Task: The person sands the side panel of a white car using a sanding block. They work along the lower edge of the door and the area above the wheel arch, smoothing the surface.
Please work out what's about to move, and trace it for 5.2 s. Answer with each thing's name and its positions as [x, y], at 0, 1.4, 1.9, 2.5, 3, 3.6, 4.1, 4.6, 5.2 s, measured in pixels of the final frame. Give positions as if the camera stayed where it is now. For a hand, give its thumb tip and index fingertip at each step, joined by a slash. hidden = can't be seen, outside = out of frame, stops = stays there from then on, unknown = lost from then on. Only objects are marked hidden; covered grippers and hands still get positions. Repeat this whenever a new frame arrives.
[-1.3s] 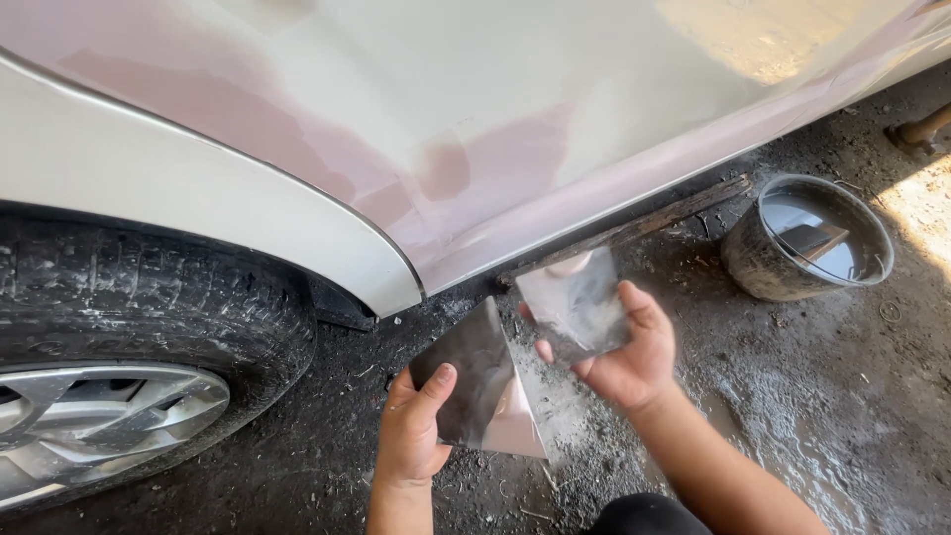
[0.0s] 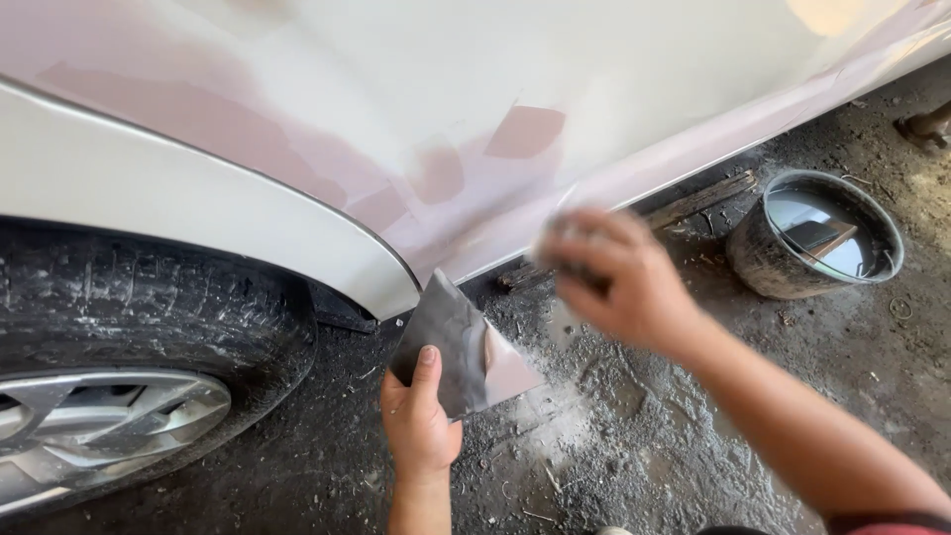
metal putty spreader: [461, 354] [415, 344] [418, 340] [428, 340] [430, 337] [455, 324] [468, 338] [412, 338] [415, 339]
metal putty spreader: [569, 248] [525, 127] [609, 143] [504, 127] [608, 108] [544, 325] [518, 356] [566, 223] [570, 182]
left hand: [429, 352]/[436, 328] [398, 367]/[407, 357] [400, 362]/[408, 352] [412, 360]/[414, 344] [413, 357]/[415, 343] [431, 336]/[430, 308] [456, 353]/[458, 340] [398, 352]/[400, 338] [403, 353]/[406, 340]
right hand: [566, 271]/[548, 245] [516, 182]/[496, 157] [584, 177]/[580, 158] [505, 171]/[476, 155] [587, 150]/[570, 132] [564, 377]/[527, 345] [533, 398]/[504, 363] [590, 222]/[578, 216] [593, 162]/[579, 160]

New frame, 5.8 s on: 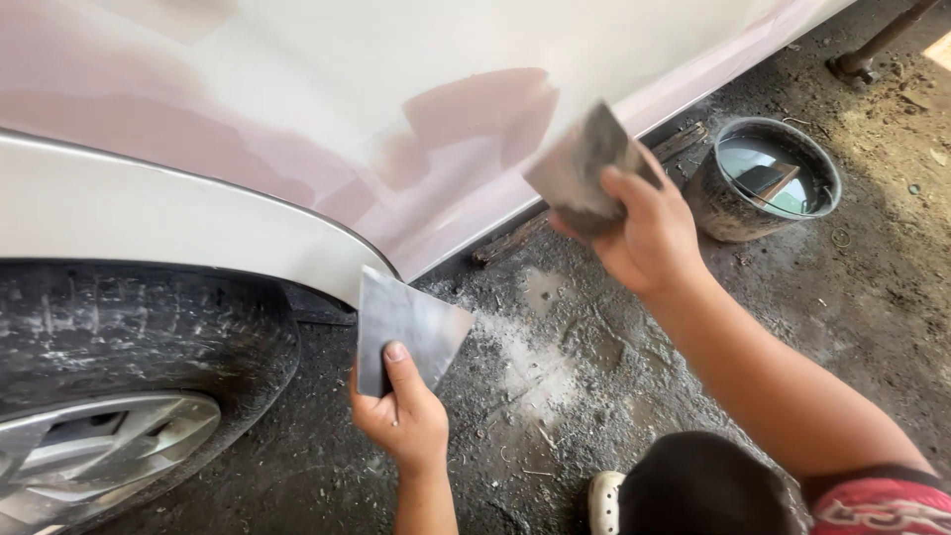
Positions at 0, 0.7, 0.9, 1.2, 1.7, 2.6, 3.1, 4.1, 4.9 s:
metal putty spreader: [404, 327] [453, 456] [449, 462] [458, 460] [469, 456] [480, 454] [417, 431] [348, 426] [383, 459]
metal putty spreader: [591, 171] [551, 215] [577, 196] [572, 168] [452, 223] [556, 190] [469, 289] [510, 239] [530, 240]
left hand: [393, 347]/[394, 333] [435, 453]/[438, 457] [432, 456]/[435, 460] [444, 455]/[449, 454] [456, 450]/[460, 458] [464, 448]/[471, 457] [395, 437]/[393, 432] [328, 435]/[329, 432] [374, 449]/[365, 458]
right hand: [603, 169]/[593, 140] [573, 205]/[570, 201] [589, 184]/[583, 173] [569, 168]/[568, 144] [458, 243]/[474, 186] [558, 189]/[561, 176] [477, 317]/[466, 273] [514, 266]/[515, 229] [537, 247]/[541, 239]

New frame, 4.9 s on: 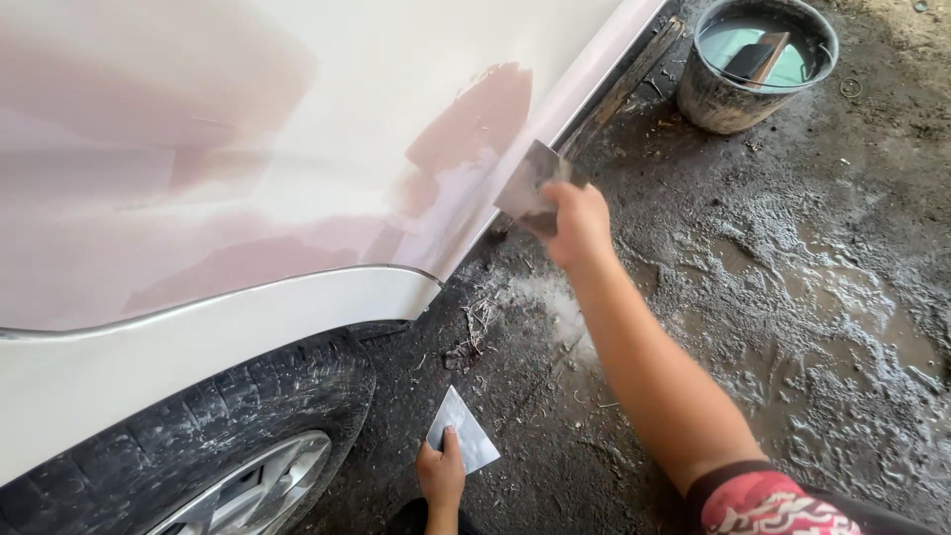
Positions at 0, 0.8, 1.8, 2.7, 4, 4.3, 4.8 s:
metal putty spreader: [535, 187] [484, 161] [548, 123] [540, 151] [506, 190] [527, 167] [481, 161]
right hand: [544, 191]/[544, 183] [472, 187]/[476, 142] [554, 120]/[551, 106] [536, 178]/[528, 144] [511, 213]/[502, 185] [543, 163]/[541, 156] [474, 189]/[478, 143]

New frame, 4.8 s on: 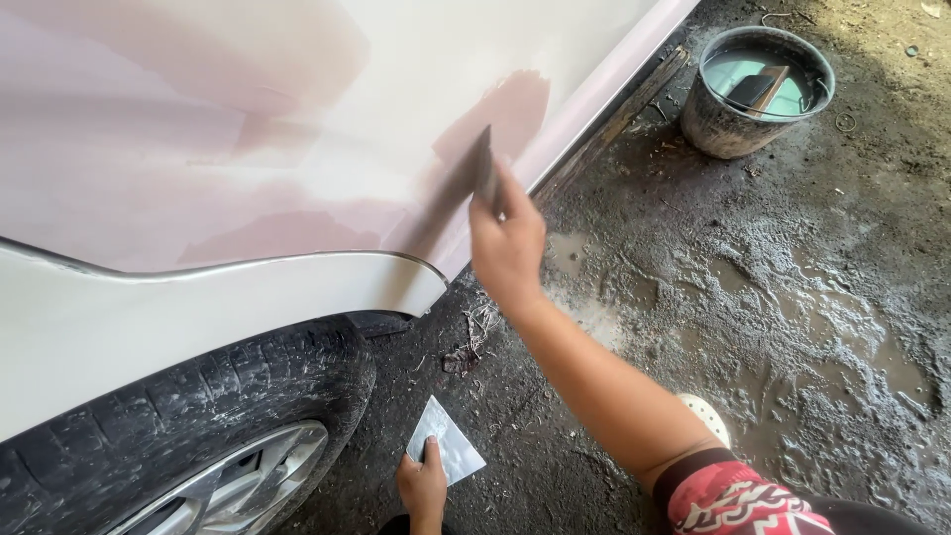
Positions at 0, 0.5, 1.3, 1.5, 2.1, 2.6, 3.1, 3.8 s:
metal putty spreader: [486, 171] [494, 213] [469, 196] [439, 244] [548, 156] [527, 123] [434, 235] [536, 110]
right hand: [478, 197]/[484, 153] [498, 239]/[493, 202] [466, 219]/[473, 175] [460, 255]/[453, 213] [563, 149]/[563, 140] [522, 149]/[523, 108] [454, 252]/[438, 207] [537, 136]/[537, 85]

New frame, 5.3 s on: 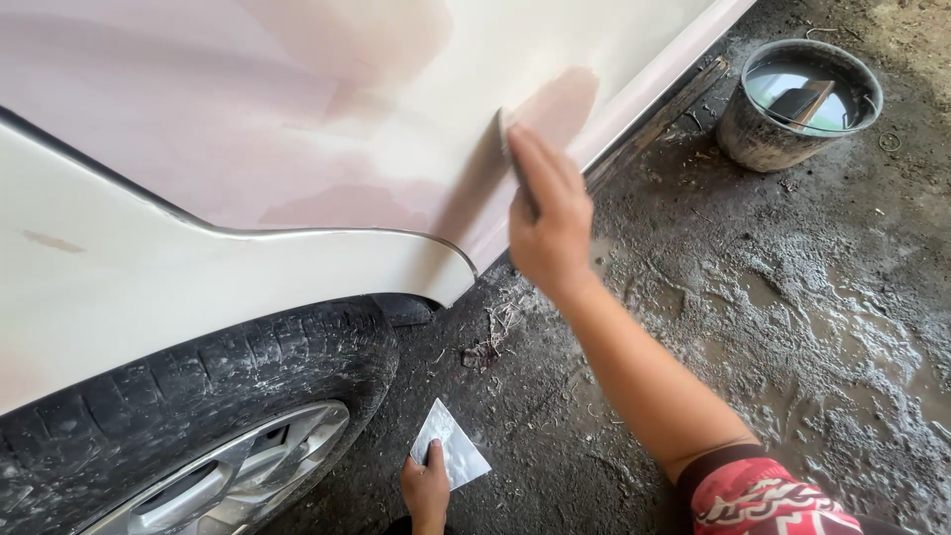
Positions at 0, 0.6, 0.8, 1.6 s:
metal putty spreader: [447, 447] [431, 425] [395, 419] [389, 396]
metal putty spreader: [517, 160] [459, 357] [456, 395] [435, 412]
left hand: [435, 441]/[431, 453] [416, 439]/[421, 429] [379, 431]/[382, 416] [375, 418]/[371, 399]
right hand: [528, 174]/[517, 132] [506, 377]/[456, 355] [498, 413]/[454, 395] [464, 425]/[430, 422]

